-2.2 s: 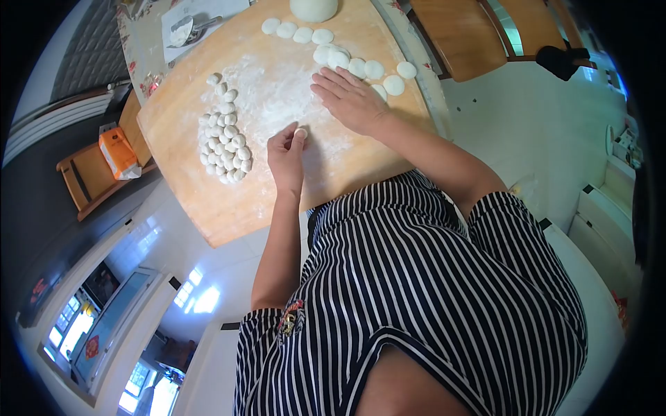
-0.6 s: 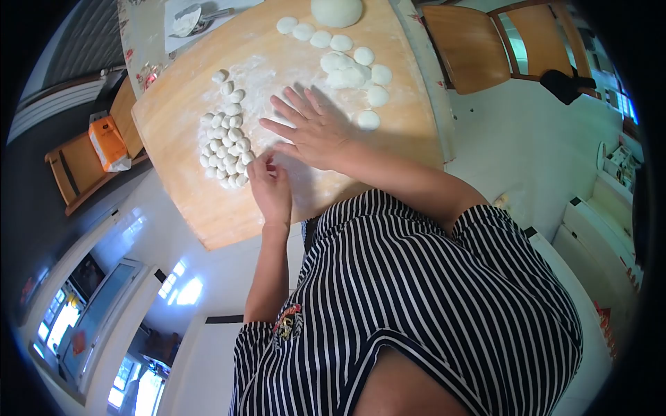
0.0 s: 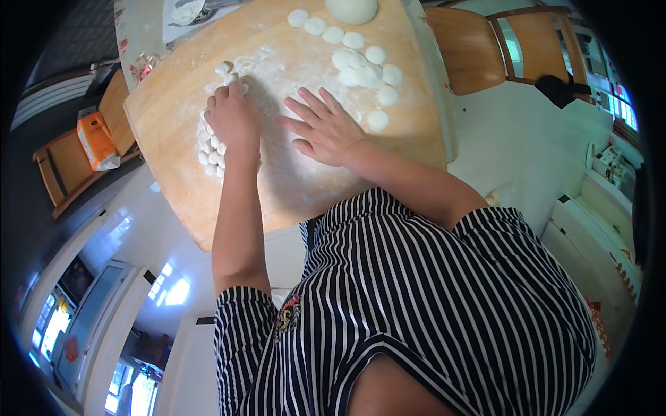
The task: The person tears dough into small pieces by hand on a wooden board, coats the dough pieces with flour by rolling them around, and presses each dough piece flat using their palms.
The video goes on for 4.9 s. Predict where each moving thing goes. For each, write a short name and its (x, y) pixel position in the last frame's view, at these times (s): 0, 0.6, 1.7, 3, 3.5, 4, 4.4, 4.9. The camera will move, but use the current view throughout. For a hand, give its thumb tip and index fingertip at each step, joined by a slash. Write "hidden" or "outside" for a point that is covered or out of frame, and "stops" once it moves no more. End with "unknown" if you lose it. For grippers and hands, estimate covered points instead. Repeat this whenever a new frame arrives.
small dough piece: (241, 88) (334, 136) hidden (373, 124) stops
small dough piece: (231, 79) (231, 79) (230, 79) hidden hidden hidden hidden (350, 123)
small dough piece: (224, 68) (224, 68) (224, 68) (224, 68) (222, 68) (287, 132) (306, 142) hidden
left hand: (246, 95)/(239, 83) (339, 138)/(323, 128) (230, 85)/(226, 70) (274, 166)/(272, 156) (231, 68)/(211, 62) (301, 135)/(280, 124) (316, 146)/(300, 132) (260, 175)/(253, 163)
right hand: (295, 142)/(281, 118) (340, 111)/(324, 96) (296, 142)/(281, 115) (289, 148)/(276, 119) (289, 148)/(274, 122) (312, 127)/(297, 111) (329, 122)/(311, 110) (273, 150)/(260, 121)

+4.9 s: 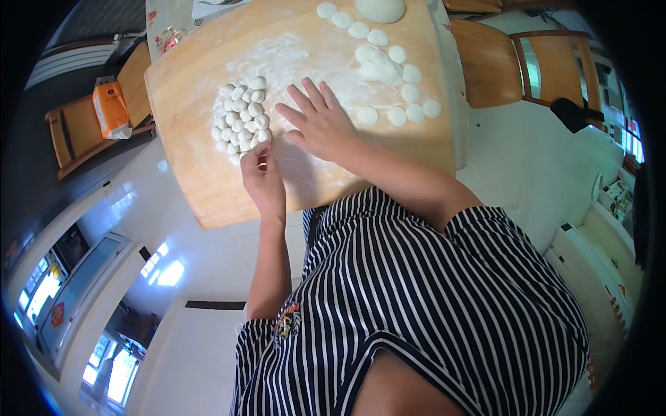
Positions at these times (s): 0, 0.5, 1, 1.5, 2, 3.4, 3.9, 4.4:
small dough piece: (257, 83) (262, 82) (292, 110) (334, 127) (341, 120) (389, 111) (393, 96) (393, 96)
small dough piece: hidden hidden hidden hidden (289, 127) (289, 127) (289, 127) (283, 111)
left hand: (272, 156)/(266, 144) (263, 87)/(256, 72) (295, 115)/(288, 104) (337, 133)/(329, 121) (314, 149)/(312, 135) (362, 134)/(354, 120) (311, 157)/(306, 146) (295, 116)/(282, 103)
right hand: (288, 133)/(279, 103) (291, 133)/(282, 107) (355, 129)/(347, 105) (302, 63)/(298, 43) (342, 84)/(333, 72) (383, 88)/(376, 66) (316, 122)/(309, 93) (316, 124)/(306, 95)

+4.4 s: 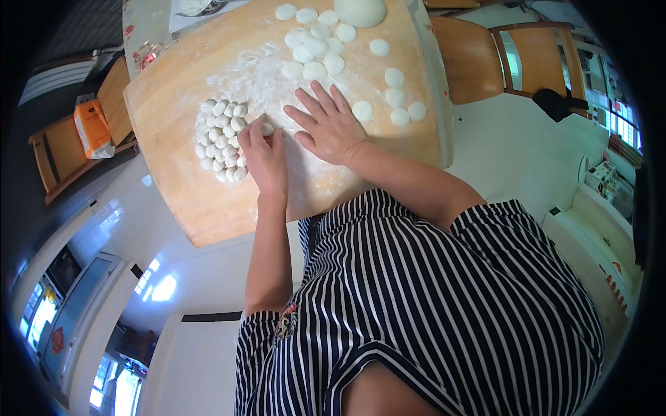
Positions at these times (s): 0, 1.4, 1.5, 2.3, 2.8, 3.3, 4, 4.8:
small dough piece: (266, 129) hidden hidden hidden hidden (371, 120) stops
small dough piece: hidden (246, 161) (246, 161) (306, 152) (324, 153) hidden hidden (357, 97)
small dough piece: hidden (242, 174) (242, 174) (242, 174) (242, 174) (242, 174) (240, 170) (338, 147)
left hand: (278, 129)/(264, 116) (323, 159)/(323, 144) (305, 174)/(301, 161) (305, 150)/(304, 150) (333, 158)/(320, 144) (292, 181)/(283, 171) (246, 178)/(236, 165) (336, 156)/(328, 145)
right hand: (299, 136)/(287, 107) (321, 118)/(315, 96) (306, 137)/(295, 108) (327, 126)/(310, 108) (357, 114)/(348, 97) (286, 151)/(277, 117) (290, 158)/(273, 135) (360, 88)/(358, 64)

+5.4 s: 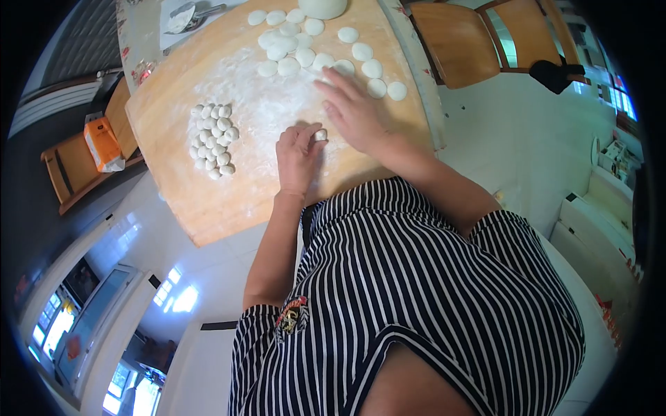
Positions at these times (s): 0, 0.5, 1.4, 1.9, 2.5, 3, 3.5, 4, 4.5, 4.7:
small dough piece: (321, 134) hidden hidden (354, 90) stops
small dough piece: (227, 170) (222, 169) (311, 131) hidden hidden hidden (328, 82) (366, 109) stops
small dough piece: (224, 159) (224, 159) (224, 159) (224, 159) (216, 159) (306, 137) (320, 117) stops
small dough piece: hidden hidden (231, 134) (231, 134) (231, 134) (231, 134) (231, 134) (231, 134) (244, 138) (294, 136)
left hand: (322, 143)/(317, 126) (238, 182)/(227, 178) (314, 137)/(308, 122) (293, 159)/(289, 146) (230, 156)/(214, 156) (316, 141)/(303, 129) (323, 138)/(310, 119) (259, 161)/(252, 161) (247, 143)/(239, 130) (299, 139)/(292, 127)
right hand: (324, 104)/(316, 81) (280, 146)/(264, 120) (321, 80)/(306, 61) (292, 110)/(280, 88) (282, 140)/(265, 117) (326, 129)/(305, 119) (334, 91)/(322, 75) (282, 136)/(268, 109) (290, 127)/(276, 105) (317, 124)/(298, 114)

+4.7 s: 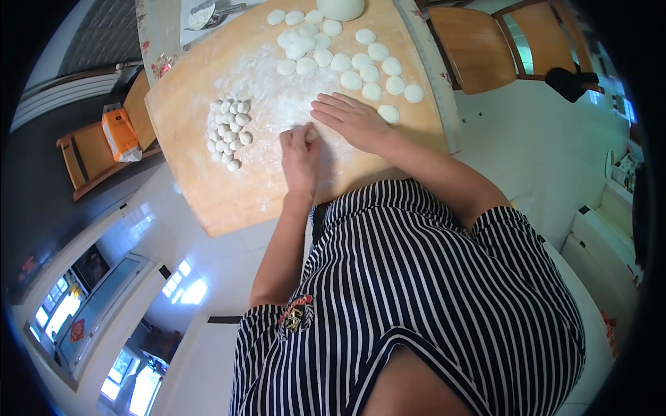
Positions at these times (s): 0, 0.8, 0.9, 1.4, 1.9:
small dough piece: (242, 120) (242, 120) (242, 120) (242, 119) (315, 135)
left hand: (316, 138)/(309, 125) (272, 156)/(276, 161) (260, 155)/(265, 162) (246, 122)/(236, 110) (322, 140)/(310, 129)
right hand: (334, 123)/(315, 112) (295, 136)/(282, 110) (294, 135)/(282, 109) (293, 133)/(279, 108) (338, 114)/(319, 101)

